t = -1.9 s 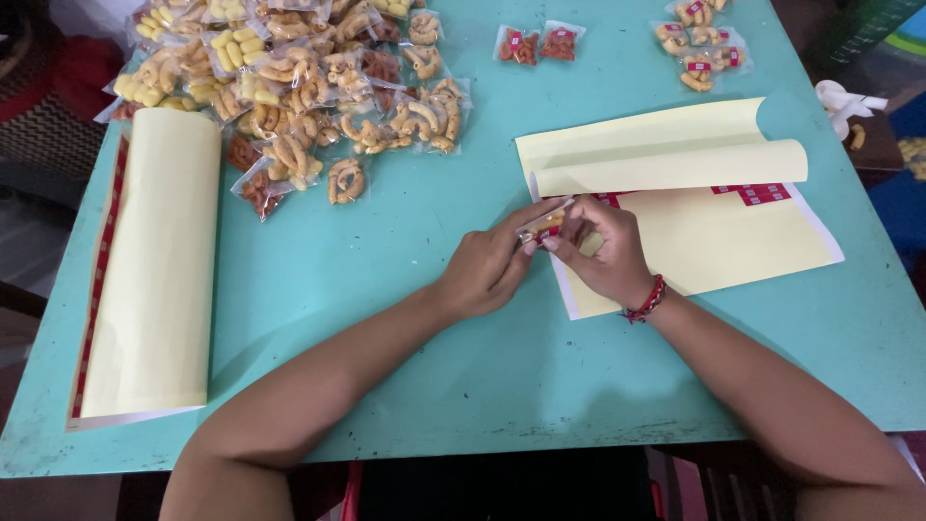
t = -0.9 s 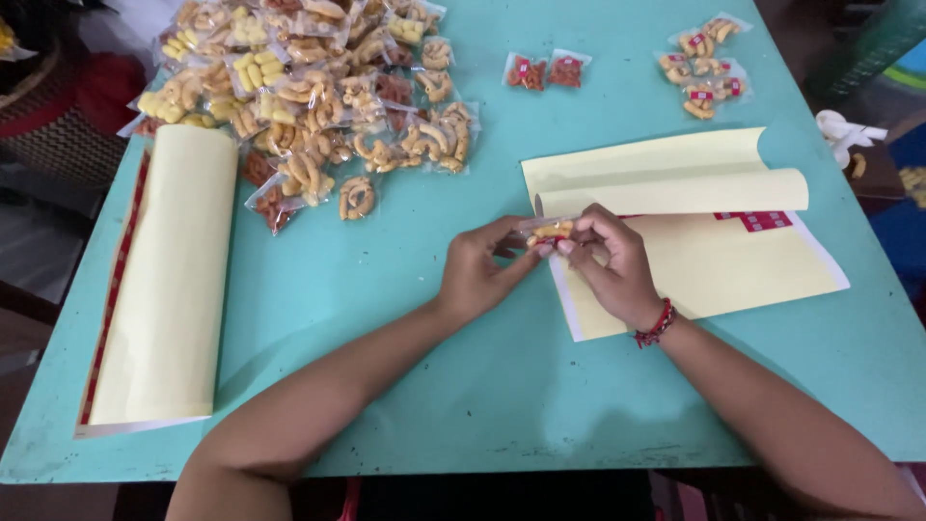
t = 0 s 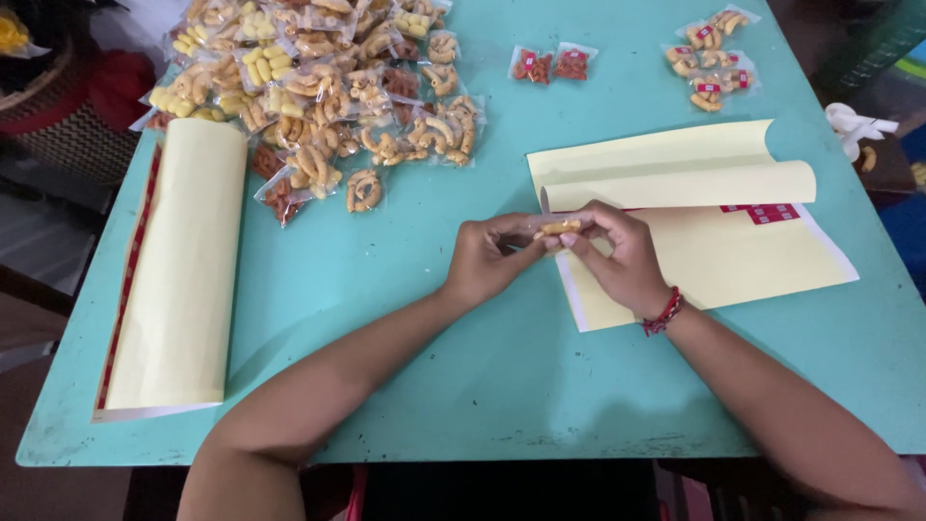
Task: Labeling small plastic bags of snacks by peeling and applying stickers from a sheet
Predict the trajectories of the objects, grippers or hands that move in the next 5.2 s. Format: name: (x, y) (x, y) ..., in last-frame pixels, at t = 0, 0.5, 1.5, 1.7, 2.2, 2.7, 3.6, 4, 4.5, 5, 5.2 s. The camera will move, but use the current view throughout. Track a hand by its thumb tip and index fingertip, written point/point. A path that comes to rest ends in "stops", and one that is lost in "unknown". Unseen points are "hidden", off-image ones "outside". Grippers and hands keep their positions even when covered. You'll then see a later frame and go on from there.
clear bag of curved tan snacks: (558, 230) (554, 238) (549, 240) (550, 241) (554, 239) (554, 237) (561, 238) (556, 238) (675, 110) (708, 56) (708, 56)
left hand: (555, 239)/(555, 216) (547, 242)/(548, 218) (545, 240)/(551, 218) (543, 241)/(553, 219) (552, 261)/(553, 226) (549, 250)/(556, 219) (543, 240)/(559, 222) (552, 238)/(560, 221) (545, 261)/(566, 238) (559, 290)/(570, 261) (562, 289)/(572, 252)
right hand: (562, 235)/(563, 226) (566, 230)/(561, 237) (563, 235)/(569, 236) (566, 234)/(570, 235) (553, 248)/(559, 241) (561, 234)/(560, 238) (559, 239)/(564, 238) (564, 240)/(566, 240) (692, 120)/(689, 109) (730, 42)/(755, 21) (610, 95)/(605, 94)

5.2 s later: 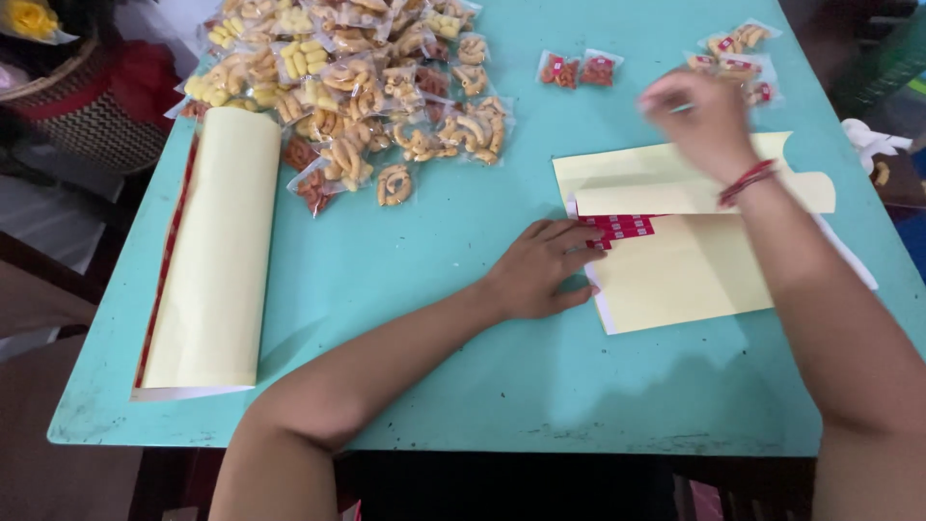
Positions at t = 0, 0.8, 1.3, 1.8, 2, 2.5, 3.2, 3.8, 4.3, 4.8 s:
left hand: (592, 289)/(603, 253) (594, 285)/(593, 240) (595, 283)/(596, 238) (597, 282)/(597, 238) (597, 281)/(596, 239) (595, 282)/(595, 239) (596, 281)/(595, 238) (595, 281)/(595, 237) (594, 283)/(592, 237) (591, 282)/(593, 228)
right hand: (645, 102)/(641, 101) (635, 258)/(631, 255) (631, 257)/(623, 255) (631, 255)/(624, 253) (631, 256)/(623, 254) (633, 256)/(625, 252) (631, 256)/(620, 248) (634, 252)/(621, 248) (630, 256)/(621, 254) (632, 254)/(627, 254)

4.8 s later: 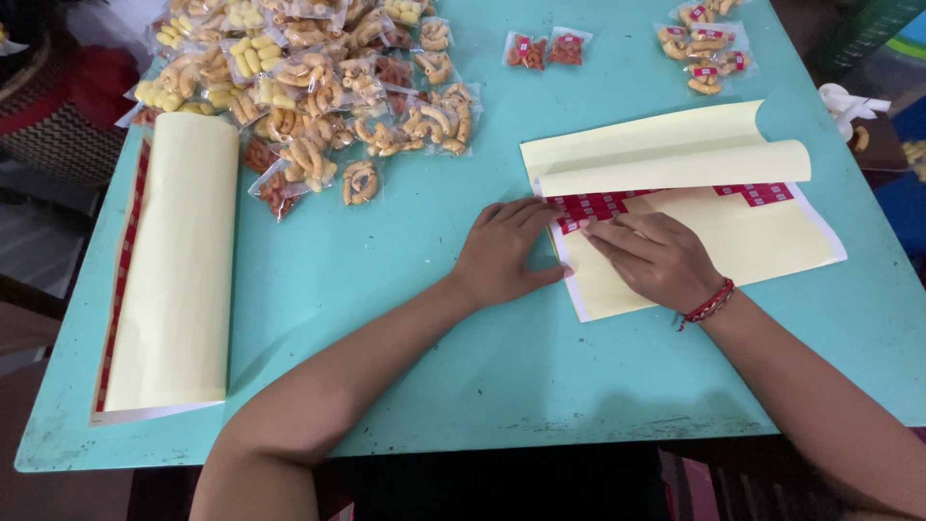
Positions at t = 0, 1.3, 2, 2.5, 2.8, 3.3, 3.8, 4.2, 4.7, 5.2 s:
clear bag of curved tan snacks: (437, 120) (437, 120) (437, 120) (437, 120) (437, 137) (455, 167) (491, 183) (523, 196) (542, 218) (555, 219)
small red sticker: (570, 226) (565, 228) (562, 228) (589, 214) (587, 209) (584, 209) (588, 206) (592, 203) (565, 252) (563, 236)
left hand: (562, 270)/(561, 214) (554, 228)/(547, 227) (553, 229)/(546, 225) (466, 175)/(456, 113) (452, 174)/(453, 125) (477, 186)/(446, 124) (494, 174)/(484, 139) (516, 174)/(510, 150) (541, 209)/(537, 178) (539, 205)/(541, 177)
right hand: (601, 239)/(596, 240) (587, 237)/(587, 217) (577, 231)/(576, 225) (601, 212)/(601, 208) (599, 213)/(600, 206) (598, 213)/(598, 209) (604, 208)/(602, 207) (606, 206)/(605, 205) (577, 245)/(580, 249) (585, 238)/(580, 237)

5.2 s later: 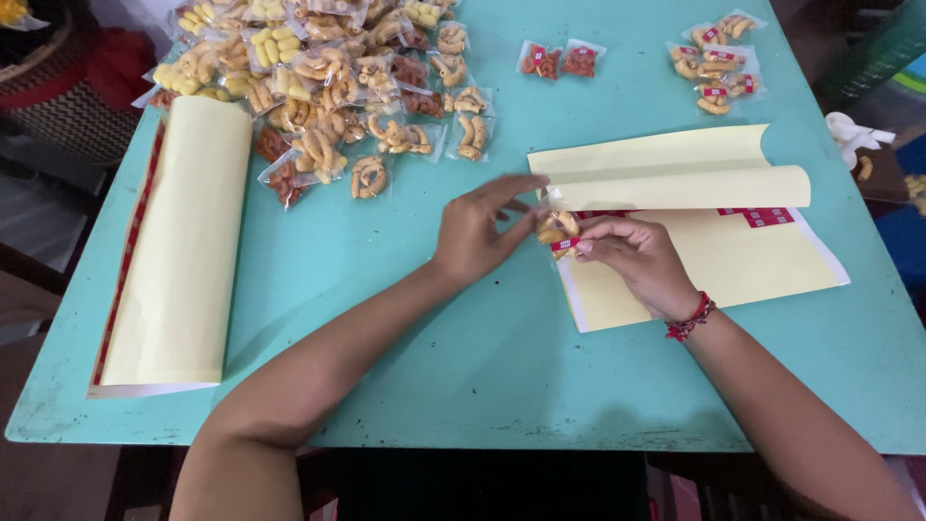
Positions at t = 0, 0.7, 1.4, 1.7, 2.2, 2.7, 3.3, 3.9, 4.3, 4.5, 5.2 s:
clear bag of curved tan snacks: (557, 227) (541, 198) (536, 209) (540, 224) (546, 207) (545, 208) (555, 218) (560, 222) stops
small red sticker: (564, 245) (557, 253) (607, 209) (601, 207) (600, 213) (579, 232) (586, 220) (570, 229) (567, 232) stops
left hand: (543, 211)/(546, 184) (544, 217)/(545, 204) (537, 208)/(532, 209) (537, 217)/(520, 224) (542, 221)/(541, 197) (546, 235)/(545, 191) (555, 248)/(556, 206) (564, 264)/(559, 209) (559, 262)/(562, 212) stops
right hand: (585, 248)/(581, 246) (575, 252)/(576, 256) (620, 218)/(620, 215) (617, 217)/(616, 214) (611, 217)/(613, 215) (593, 234)/(596, 232) (601, 224)/(603, 222) (584, 231)/(585, 234) (582, 233)/(582, 237) (576, 233)/(579, 238) (579, 235)/(576, 242)

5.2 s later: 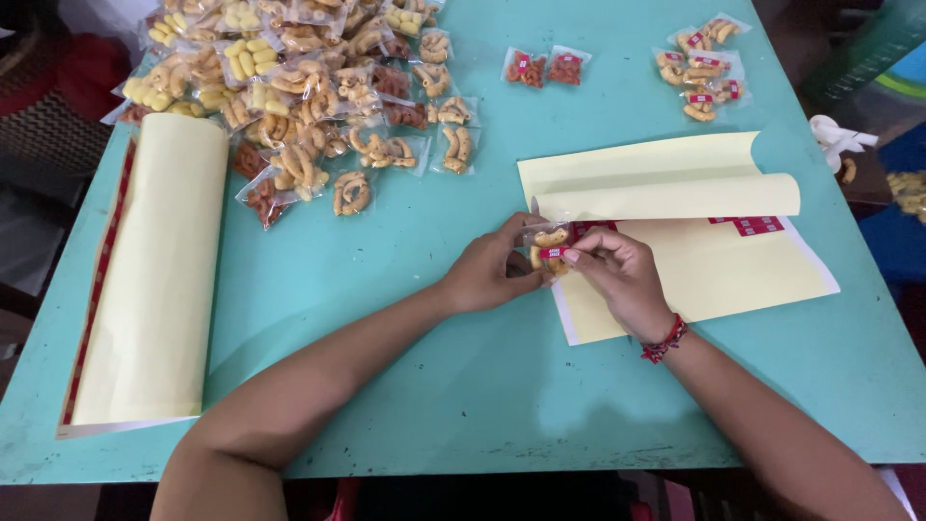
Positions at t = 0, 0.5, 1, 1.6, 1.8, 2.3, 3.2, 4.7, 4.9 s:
right hand: (569, 253)/(566, 260) (566, 254)/(567, 261) (566, 256)/(566, 260) (566, 255)/(567, 260) (567, 254)/(567, 260) (566, 256)/(567, 262) (566, 259)/(568, 266) (562, 259)/(585, 254) (558, 260)/(565, 250)

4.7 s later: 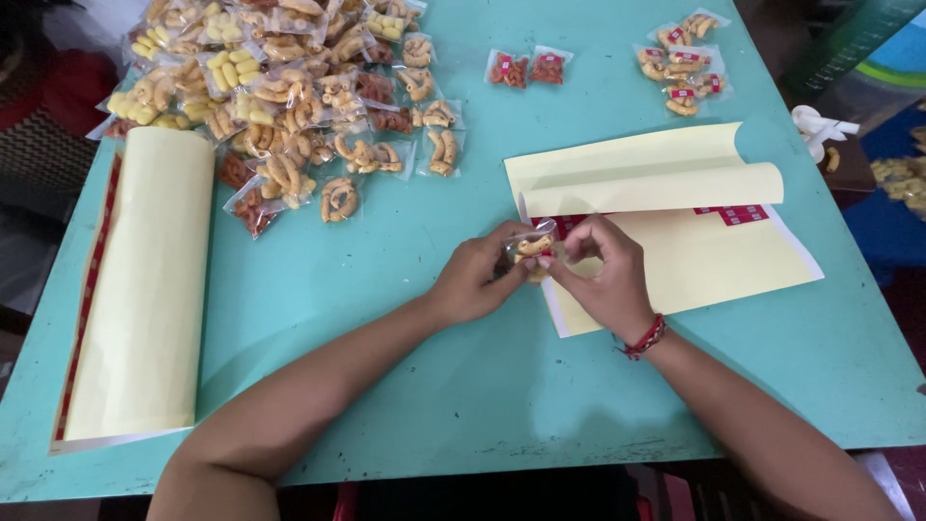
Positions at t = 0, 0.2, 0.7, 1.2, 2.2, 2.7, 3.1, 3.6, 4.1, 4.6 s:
left hand: (533, 266)/(542, 236) (539, 270)/(543, 237) (540, 249)/(534, 256) (536, 264)/(528, 260) (531, 258)/(535, 253) (534, 257)/(537, 254) (536, 260)/(541, 251) (541, 263)/(543, 253) stops
right hand: (547, 258)/(569, 252) (544, 259)/(550, 249) (551, 253)/(560, 253) (547, 263)/(553, 261) (551, 253)/(552, 253) (554, 253)/(553, 252) (547, 263)/(553, 259) stops

